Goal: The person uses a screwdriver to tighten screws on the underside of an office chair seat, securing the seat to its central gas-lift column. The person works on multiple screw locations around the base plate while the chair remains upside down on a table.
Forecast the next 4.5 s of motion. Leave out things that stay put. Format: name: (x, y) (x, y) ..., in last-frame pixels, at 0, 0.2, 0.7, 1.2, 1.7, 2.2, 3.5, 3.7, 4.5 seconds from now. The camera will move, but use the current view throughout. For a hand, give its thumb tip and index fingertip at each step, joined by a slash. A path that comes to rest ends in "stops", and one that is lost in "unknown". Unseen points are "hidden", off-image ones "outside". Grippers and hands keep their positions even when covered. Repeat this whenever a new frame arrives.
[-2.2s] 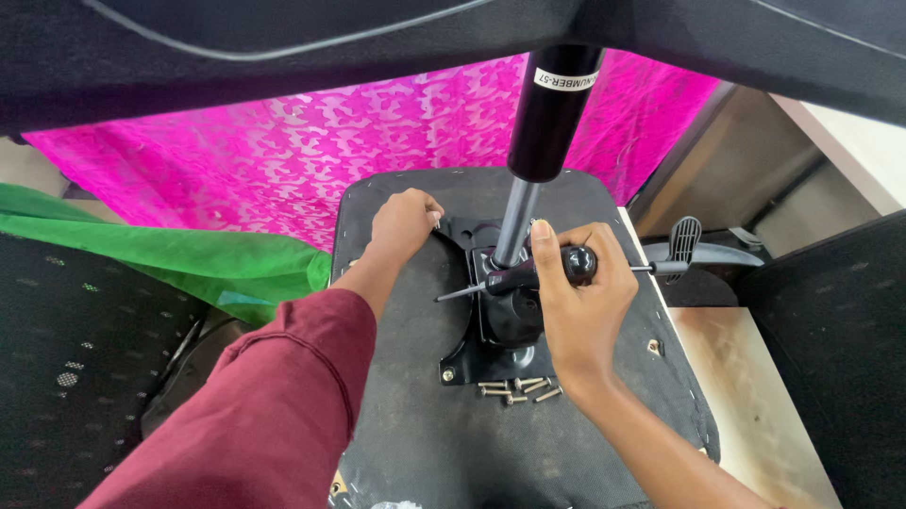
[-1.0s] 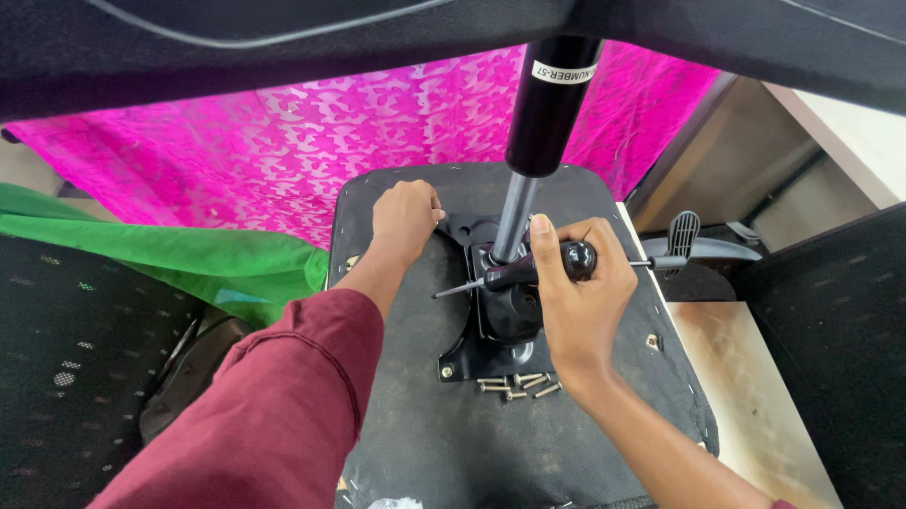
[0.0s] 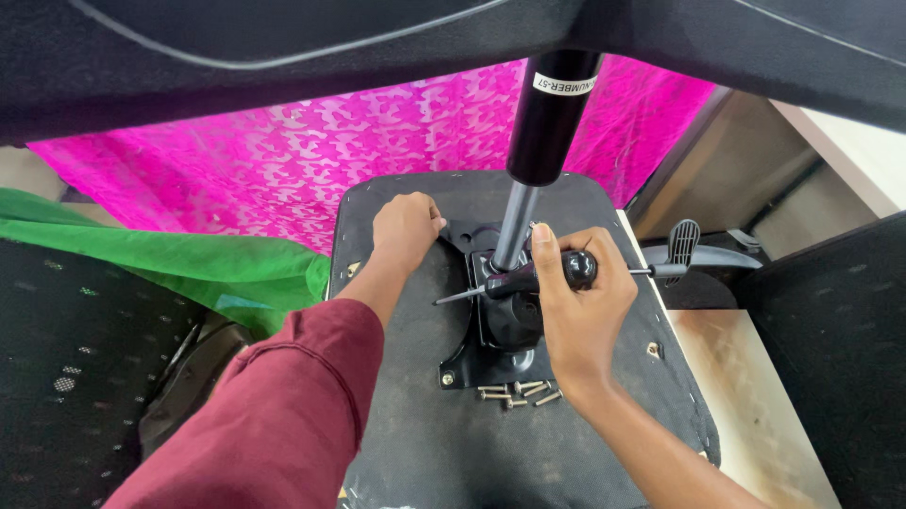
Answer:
black-handled screwdriver: (518, 280) (517, 280) (519, 280) (517, 274) (492, 255) (394, 165) (418, 160) (424, 160) (441, 166)
left hand: (439, 223)/(434, 221) (428, 233)/(451, 218) (443, 223)/(432, 220) (439, 214)/(459, 185) (503, 271)/(507, 211) (404, 161)/(370, 105) (428, 156)/(403, 93) (431, 124)/(413, 91) (452, 99)/(445, 71)
right hand: (540, 230)/(553, 266) (541, 231)/(554, 266) (543, 227)/(554, 264) (532, 231)/(548, 255) (494, 231)/(513, 222) (475, 301)/(493, 301) (480, 293)/(498, 297) stops

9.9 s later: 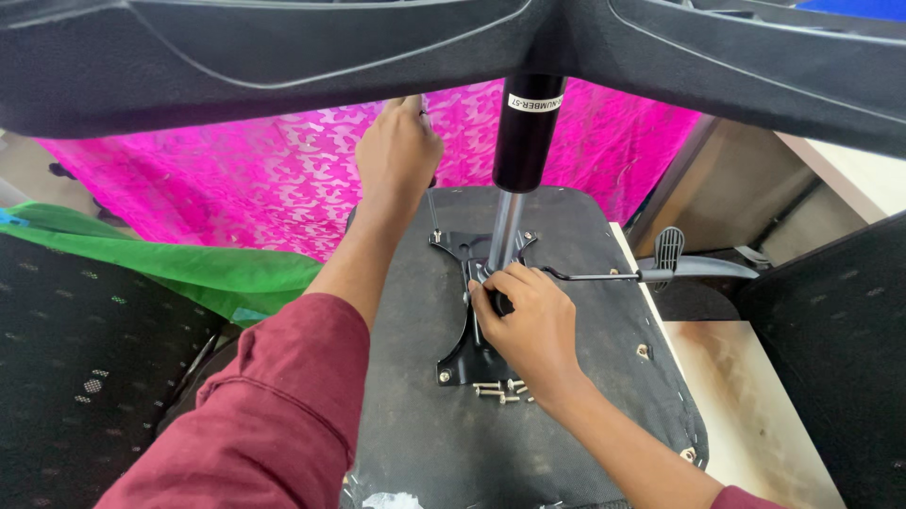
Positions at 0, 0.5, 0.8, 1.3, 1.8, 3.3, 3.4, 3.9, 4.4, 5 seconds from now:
left hand: (424, 117)/(421, 103) (440, 120)/(427, 102) (428, 116)/(428, 96) (447, 128)/(426, 102) (428, 119)/(426, 95) (447, 125)/(439, 107) (442, 112)/(436, 85) (447, 114)/(438, 90) (451, 124)/(440, 105) (442, 111)/(440, 88)

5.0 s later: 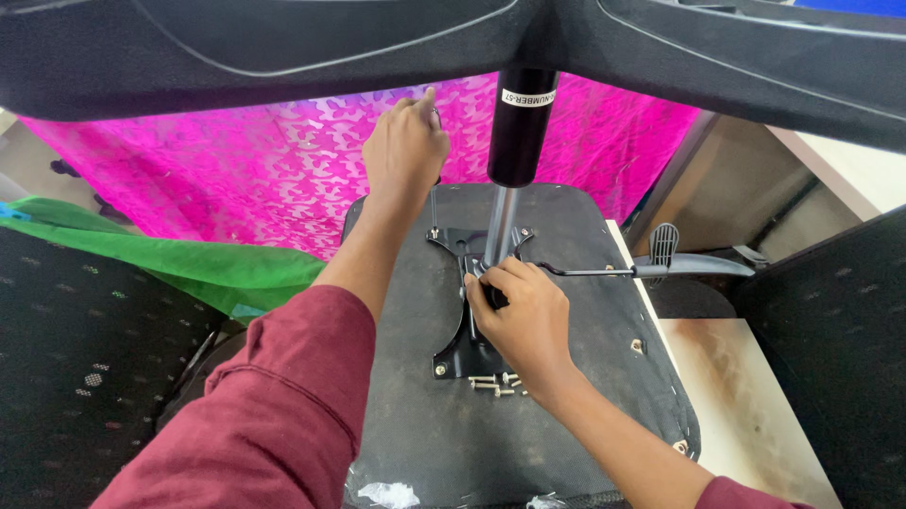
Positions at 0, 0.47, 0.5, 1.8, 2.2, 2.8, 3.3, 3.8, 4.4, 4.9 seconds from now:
left hand: (436, 110)/(433, 87) (441, 115)/(433, 93) (445, 116)/(433, 94) (439, 120)/(430, 102) (443, 122)/(430, 104) (428, 117)/(423, 88) (447, 122)/(429, 96) (438, 122)/(434, 111) (446, 131)/(424, 103) (440, 129)/(431, 108)

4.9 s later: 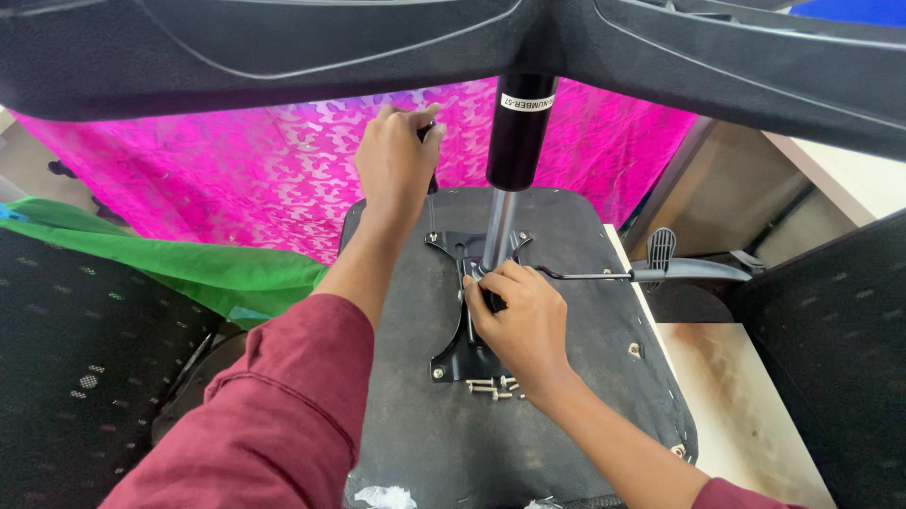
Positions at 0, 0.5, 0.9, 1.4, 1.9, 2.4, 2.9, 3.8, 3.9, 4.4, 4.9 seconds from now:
left hand: (438, 131)/(429, 110) (427, 124)/(420, 93) (432, 134)/(423, 92) (449, 139)/(428, 107) (441, 131)/(433, 108) (433, 132)/(431, 93) (445, 137)/(430, 112) (441, 126)/(435, 108) (434, 127)/(434, 102) (448, 128)/(438, 101) (454, 137)/(434, 115)

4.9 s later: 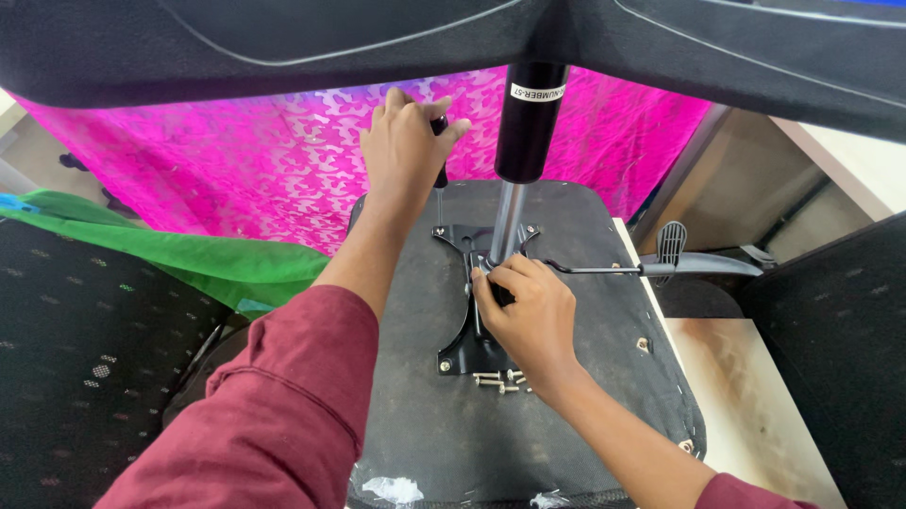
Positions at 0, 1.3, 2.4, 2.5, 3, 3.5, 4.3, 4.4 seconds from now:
left hand: (459, 131)/(439, 108) (456, 126)/(437, 107) (442, 119)/(441, 92) (454, 124)/(443, 101) (444, 124)/(435, 105) (437, 116)/(432, 91) stops

